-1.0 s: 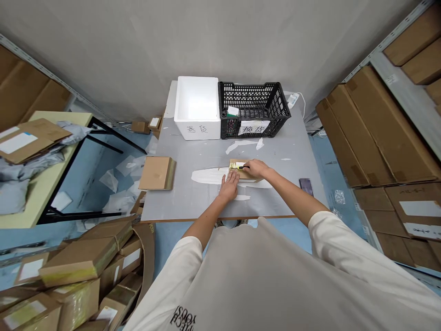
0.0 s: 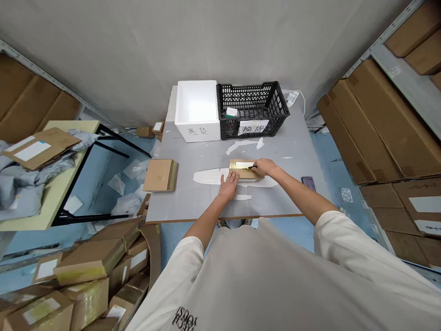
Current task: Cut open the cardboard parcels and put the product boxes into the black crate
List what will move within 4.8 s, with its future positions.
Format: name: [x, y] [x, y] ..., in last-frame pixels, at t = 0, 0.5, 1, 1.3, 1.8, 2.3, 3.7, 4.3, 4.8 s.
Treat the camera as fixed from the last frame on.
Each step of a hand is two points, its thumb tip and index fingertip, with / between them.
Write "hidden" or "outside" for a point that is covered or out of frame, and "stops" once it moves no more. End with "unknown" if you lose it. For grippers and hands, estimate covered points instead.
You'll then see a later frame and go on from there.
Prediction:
black and yellow utility knife: [252, 167] [275, 168] [282, 168] [279, 171] [276, 172] [271, 169] [278, 180] [279, 182] [275, 175]
left hand: [234, 188]/[240, 174] [236, 187]/[241, 174] [247, 179]/[247, 171] [252, 180]/[252, 172] [250, 180]/[251, 172] [250, 180]/[251, 171] [250, 181]/[251, 172] [250, 180]/[250, 171] [249, 169]/[249, 166]
right hand: [252, 168]/[255, 170] [276, 170]/[278, 171] [284, 170]/[284, 173] [282, 171]/[281, 175] [280, 174]/[278, 174] [276, 170]/[273, 170] [275, 181]/[275, 183] [276, 180]/[276, 183] [277, 177]/[273, 175]

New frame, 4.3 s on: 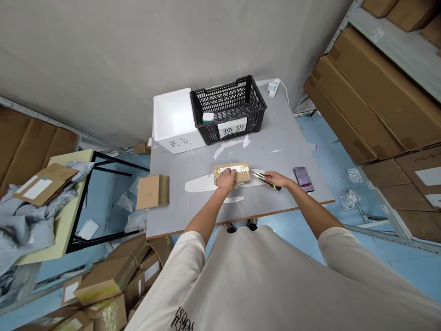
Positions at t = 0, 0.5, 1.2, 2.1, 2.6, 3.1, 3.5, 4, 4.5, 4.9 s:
taped cardboard parcel: [232, 174] [232, 173] [231, 174] [232, 173] [231, 174] [229, 179] [223, 183] [222, 182] [218, 180] [218, 181]
black and yellow utility knife: [265, 179] [259, 173] [258, 174] [268, 163] [236, 165] [237, 173] [233, 173] [225, 162] [239, 174] [247, 171]
left hand: [236, 183]/[235, 174] [232, 172]/[233, 168] [231, 174]/[235, 163] [232, 174]/[235, 163] [231, 184]/[231, 179] [222, 181]/[223, 178] [222, 182]/[218, 178] [233, 194]/[228, 177] [228, 190]/[229, 177] [231, 186]/[231, 176]
right hand: [261, 179]/[263, 181] [261, 176]/[258, 173] [260, 178]/[258, 172] [270, 167]/[270, 160] [239, 169]/[238, 165] [239, 178]/[239, 173] [234, 179]/[235, 176] [226, 166]/[229, 166] [238, 176]/[238, 177] [248, 175]/[248, 174]

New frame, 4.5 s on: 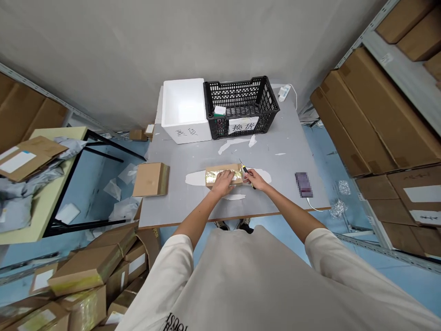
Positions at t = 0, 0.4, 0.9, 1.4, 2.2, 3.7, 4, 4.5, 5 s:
black and yellow utility knife: [246, 172] [255, 170] [248, 168] [249, 170] [255, 176] [255, 177] [253, 178] stops
left hand: [233, 186]/[236, 173] [236, 183]/[238, 173] [236, 183]/[238, 174] [236, 184]/[239, 174] [236, 184]/[238, 174] [228, 174]/[232, 169] stops
right hand: [245, 173]/[244, 174] [255, 174]/[255, 173] [254, 169]/[251, 169] [254, 171]/[252, 171] [255, 179]/[254, 180] [256, 181]/[253, 175] [255, 182]/[252, 175] [255, 182]/[252, 175] [252, 181]/[250, 174]

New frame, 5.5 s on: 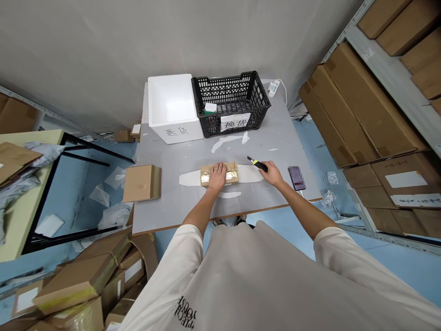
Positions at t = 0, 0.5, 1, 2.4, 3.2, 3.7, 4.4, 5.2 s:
black and yellow utility knife: [258, 165] [258, 164] [271, 168] [270, 173] stops
left hand: [225, 174]/[228, 165] [214, 183]/[211, 174] [212, 184]/[210, 175] [207, 184]/[204, 175] [208, 191]/[207, 192] [210, 191]/[216, 185] [211, 189]/[205, 168] [211, 190]/[205, 166]
right hand: [261, 170]/[261, 163] [258, 170]/[259, 166] [269, 173]/[273, 171] [233, 156]/[232, 154] [234, 167]/[231, 164] [231, 175]/[230, 163] [230, 175]/[231, 162] [236, 168]/[232, 168]

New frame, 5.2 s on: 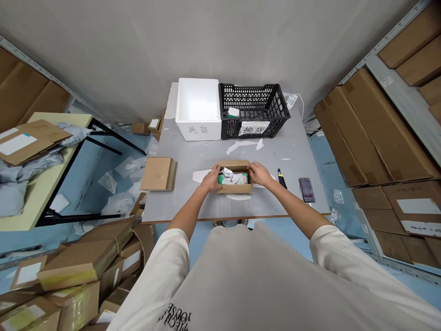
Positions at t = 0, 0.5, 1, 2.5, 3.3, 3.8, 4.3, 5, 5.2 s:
green and white product box: [230, 179] [230, 179] [228, 179] [224, 178] [229, 172] [271, 144] [275, 164] [274, 168] [274, 168]
left hand: [224, 190]/[221, 166] [224, 190]/[221, 166] [224, 190]/[221, 166] [224, 191]/[220, 166] [224, 190]/[220, 165] [223, 189]/[220, 166] [223, 188]/[223, 170] [228, 188]/[230, 180] [227, 188]/[229, 185]
right hand: [252, 171]/[247, 170] [230, 182]/[226, 182] [238, 173]/[237, 173] [227, 180]/[224, 178] [239, 179]/[236, 171] [272, 151]/[283, 146] [274, 169]/[281, 169] [259, 185]/[258, 184] [248, 186]/[249, 182]

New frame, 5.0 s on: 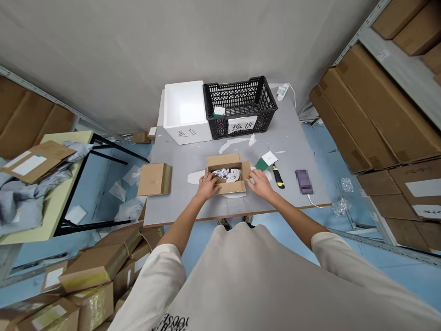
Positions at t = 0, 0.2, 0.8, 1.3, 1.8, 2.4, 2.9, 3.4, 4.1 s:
taped cardboard parcel: [225, 175] [225, 175] [212, 167] [190, 165] stops
green and white product box: [266, 162] [266, 162] [266, 162] [266, 162] [266, 162] [262, 165] [265, 164] [251, 170] [245, 172]
left hand: [219, 187]/[220, 179] [218, 187]/[220, 184] [202, 179]/[207, 178] [181, 180]/[187, 175] [189, 179]/[194, 171] [233, 173]/[237, 166] [261, 177]/[260, 166] [253, 176]/[250, 162] [245, 181]/[240, 163]
right hand: [248, 181]/[248, 180] [239, 183]/[240, 179] [228, 177]/[228, 178] [206, 173]/[207, 173] [206, 172]/[207, 168] [257, 161]/[257, 154] [272, 169]/[267, 154] [255, 177]/[253, 165] [250, 174]/[247, 166]

